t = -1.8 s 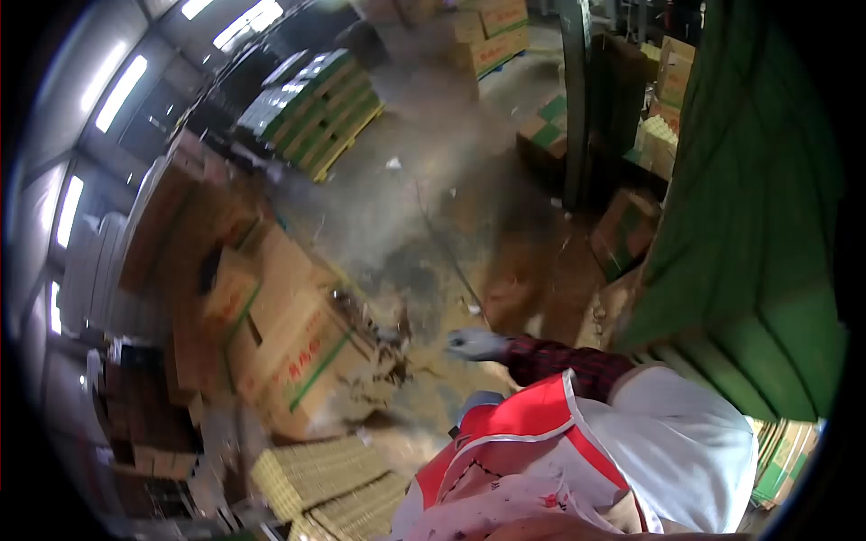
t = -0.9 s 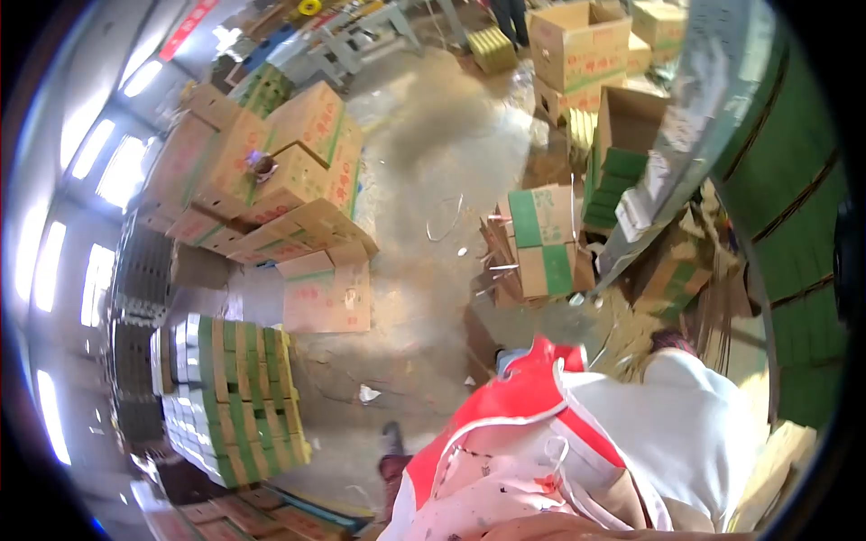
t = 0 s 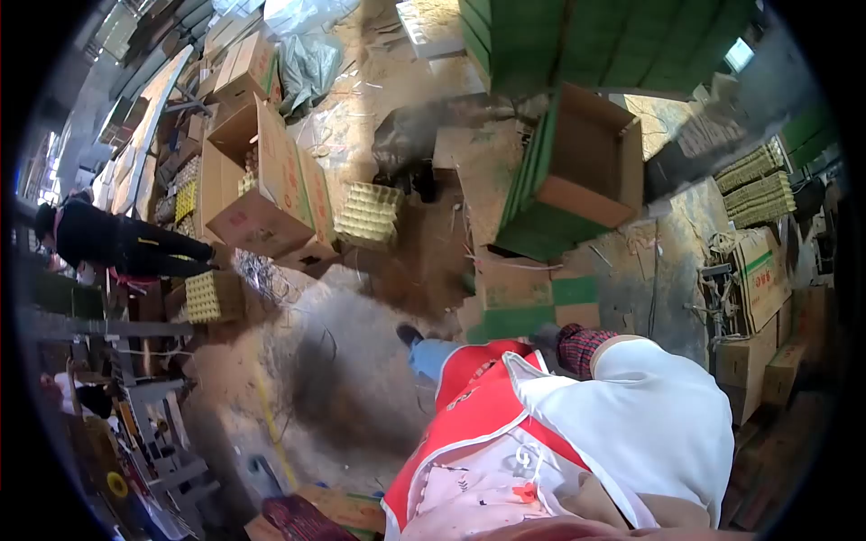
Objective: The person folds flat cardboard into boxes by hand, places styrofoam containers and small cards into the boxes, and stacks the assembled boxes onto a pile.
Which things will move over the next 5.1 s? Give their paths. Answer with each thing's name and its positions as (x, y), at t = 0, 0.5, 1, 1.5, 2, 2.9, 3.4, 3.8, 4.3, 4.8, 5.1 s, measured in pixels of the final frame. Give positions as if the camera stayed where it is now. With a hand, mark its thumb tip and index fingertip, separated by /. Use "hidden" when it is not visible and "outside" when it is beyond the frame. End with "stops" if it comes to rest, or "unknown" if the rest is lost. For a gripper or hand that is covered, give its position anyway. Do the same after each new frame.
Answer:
white foam tray filled with husks: hidden hidden hidden (421, 5) (421, 5) (418, 14) (423, 9) outside outside outside outside
white foam tray filled with husks: hidden hidden hidden (426, 17) (426, 17) (433, 50) (437, 45) outside outside outside outside
left hand: (260, 445)/(261, 440) (273, 234)/(268, 232) (273, 76)/(274, 74) (341, 1)/outside outside outside/(409, 2) (397, 5)/(397, 16) outside outside outside outside
right hand: (535, 346)/(533, 338) (391, 177)/(394, 176) (361, 41)/(370, 40) (425, 11)/(445, 5) outside (438, 47)/(448, 59) (391, 58)/(412, 59) outside outside outside outside/(468, 9)

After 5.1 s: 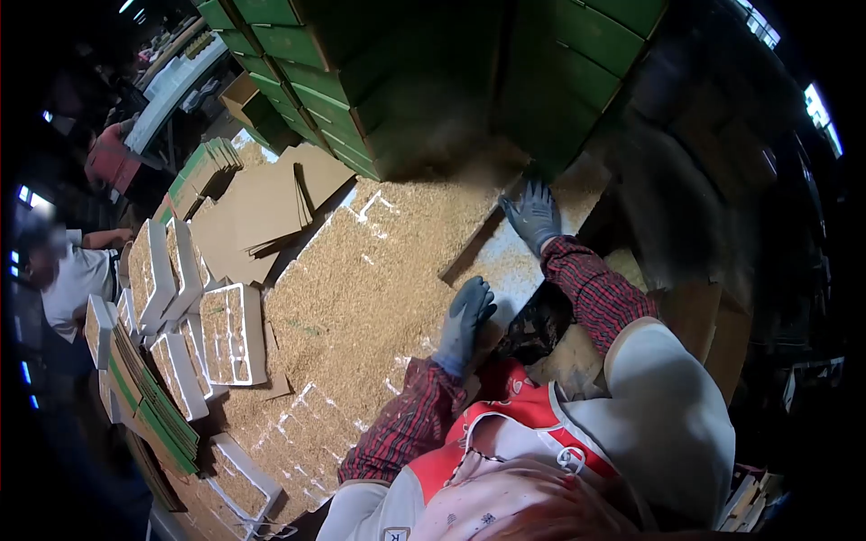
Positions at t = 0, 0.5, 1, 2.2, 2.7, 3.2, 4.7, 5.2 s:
white foam tray filled with husks: (399, 223) (399, 223) (402, 232) (406, 224) (255, 498) (215, 519) stops
white foam tray filled with husks: (460, 196) (460, 196) (460, 197) (484, 165) (308, 408) (232, 492) stops
white foam tray filled with husks: hidden hidden hidden (397, 360) (397, 360) (397, 360) (239, 344) (202, 355)
white foam tray filled with husks: hidden hidden hidden (424, 321) (424, 321) (424, 321) (280, 299) (221, 280)
left hand: (476, 292)/(484, 283) (442, 254)/(463, 257) (478, 247)/(447, 239) (429, 249)/(457, 250) (285, 522)/(289, 509) (232, 538)/(239, 525) (256, 410)/(261, 401) (222, 415)/(232, 407)
right hand: (502, 199)/(532, 174) (455, 160)/(459, 143) (504, 189)/(507, 181) (526, 203)/(528, 198) (378, 435)/(351, 411) (265, 522)/(273, 511) (309, 335)/(320, 295) (265, 292)/(238, 284)

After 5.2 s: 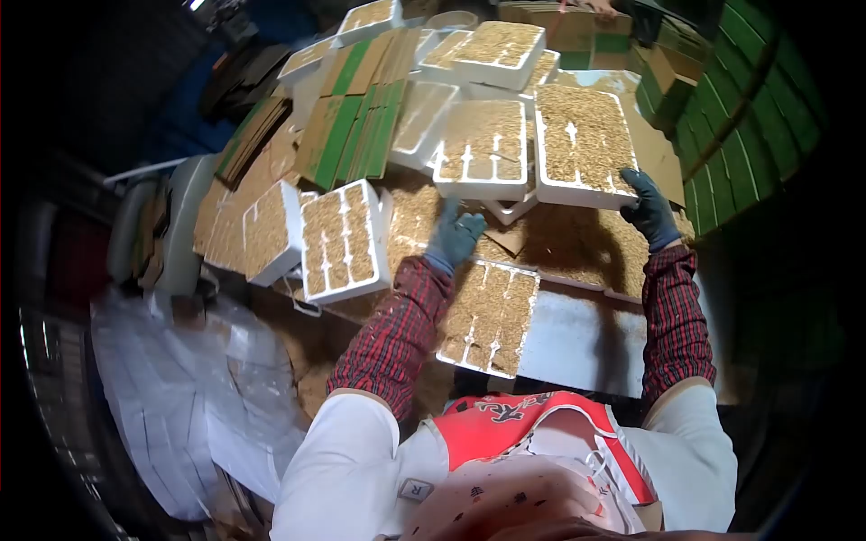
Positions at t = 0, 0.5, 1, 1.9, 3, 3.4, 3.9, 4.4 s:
white foam tray filled with husks: (482, 146) (479, 177) stops
white foam tray filled with husks: (585, 142) (489, 119) stops
stack of flat green-brown cartons: (356, 108) (356, 108) (352, 114) (666, 372) hidden hidden hidden hidden
left hand: (461, 201)/(472, 207) (339, 311)/(360, 302) (322, 160)/(327, 159) (585, 392)/(583, 355) (310, 397)/(316, 393) (223, 353)/(228, 352) (134, 285)/(132, 286) (121, 260)/(120, 254)
right hand: (622, 200)/(621, 173) (493, 126)/(522, 116) (357, 112)/(361, 116) (643, 463)/(648, 452) (442, 365)/(446, 363) (250, 331)/(257, 332) (156, 236)/(159, 238) (163, 215)/(162, 208)

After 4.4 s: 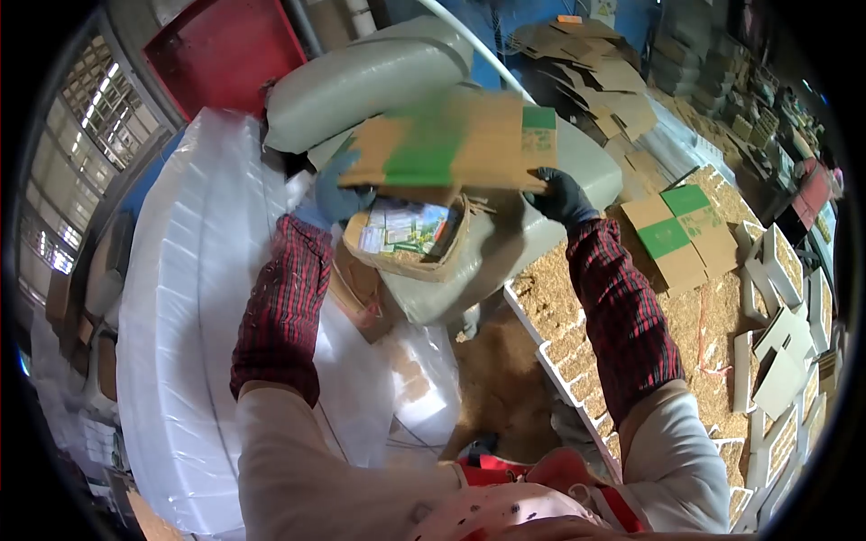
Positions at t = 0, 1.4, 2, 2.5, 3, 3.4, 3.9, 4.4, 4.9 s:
bundle of flat green-brown cartons: (447, 146) (516, 191) (641, 263) (685, 538) hidden hidden hidden hidden hidden
small brown box of colorful cards: (405, 233) (405, 233) (410, 228) (632, 375) outside hidden outside hidden hidden
left hand: (366, 179)/(369, 157) (519, 234)/(511, 218) (423, 280)/(423, 268) (580, 440)/(600, 435) outside unknown
right hand: (528, 191)/(529, 173) (596, 230)/(588, 223) (697, 386)/(690, 366) outside unknown

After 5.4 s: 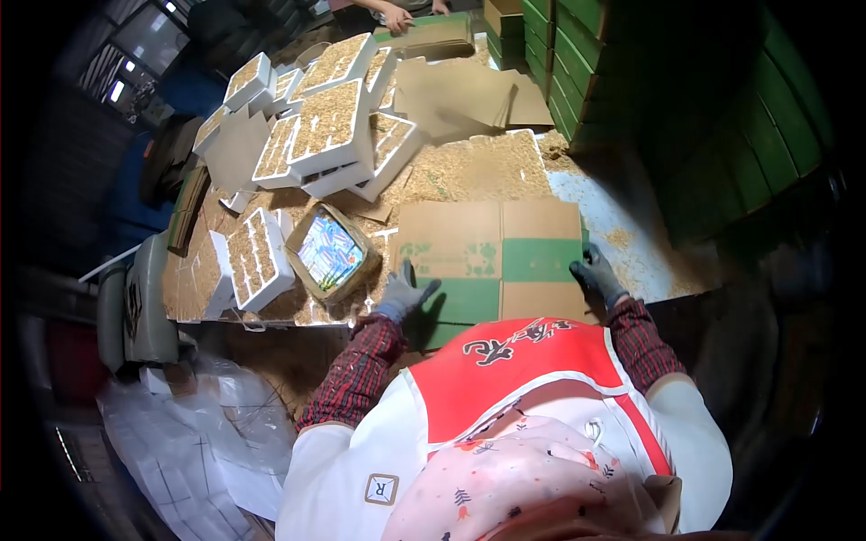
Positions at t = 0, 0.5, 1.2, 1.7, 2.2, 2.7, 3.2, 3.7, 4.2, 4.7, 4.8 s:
green-brown cardboard box: (490, 261) (512, 241) (486, 250) (501, 264) (471, 230) (462, 297) (462, 292) (471, 271) (489, 257) (473, 258) (473, 258)
white foam tray filled with husks: (507, 164) (507, 164) (507, 164) (507, 164) (507, 164) (507, 164) (507, 172) (530, 120) (484, 238) (467, 271) (467, 273)
left hand: (438, 287)/(404, 260) (412, 320)/(442, 280) (426, 286)/(447, 261) (512, 271)/(528, 249) (398, 213)/(415, 209) (391, 269)/(378, 242) (393, 263)/(378, 239) (389, 246)/(381, 232) (392, 226)/(388, 214) (403, 244)/(389, 215) (403, 244)/(389, 214)
right hand: (576, 264)/(576, 244) (597, 204)/(584, 193) (542, 204)/(585, 176) (559, 299)/(562, 242) (545, 205)/(541, 180) (477, 217)/(480, 205) (526, 173)/(548, 182) (580, 118)/(569, 117) (504, 183)/(491, 183) (483, 230)/(477, 219) (484, 231)/(481, 220)

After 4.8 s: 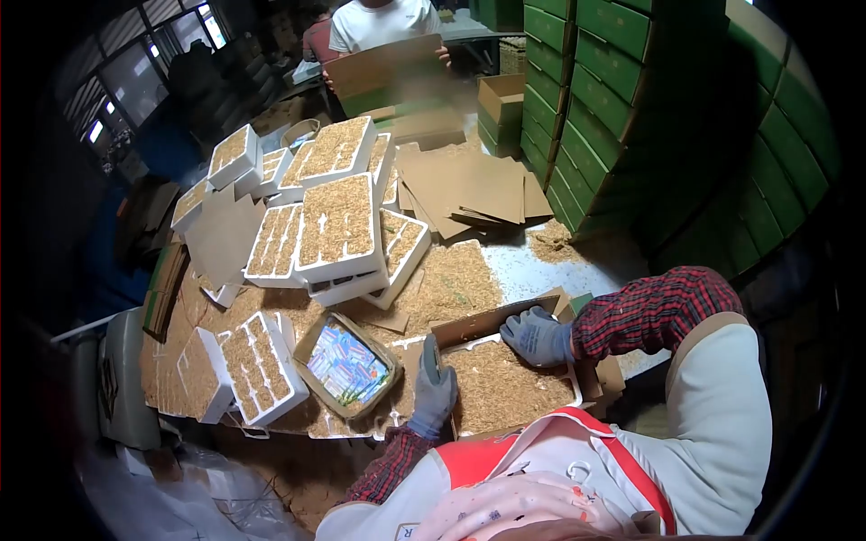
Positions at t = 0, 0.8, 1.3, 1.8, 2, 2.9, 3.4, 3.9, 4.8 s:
green-brown cardboard box: (506, 365) (513, 371) (514, 367) (514, 367) (514, 367) (506, 376) (536, 366) (647, 290) hidden
plain brown cardboard sheet: (490, 189) (479, 200) (550, 228) (575, 293) (590, 305) (571, 387) (603, 381) hidden hidden
left hand: (449, 367)/(429, 335) (450, 365)/(428, 338) (360, 373)/(328, 351) (342, 374)/(337, 365) (326, 367)/(324, 363) (463, 387)/(463, 366) (498, 379)/(502, 367) (500, 429)/(468, 392) (481, 424)/(488, 389)
right hand: (523, 343)/(519, 331) (494, 237)/(495, 222) (616, 261)/(608, 238) (642, 335)/(640, 314) (652, 332)/(656, 304) (563, 376)/(565, 355) (593, 357)/(597, 330) (665, 324)/(655, 326) (566, 288)/(570, 261)

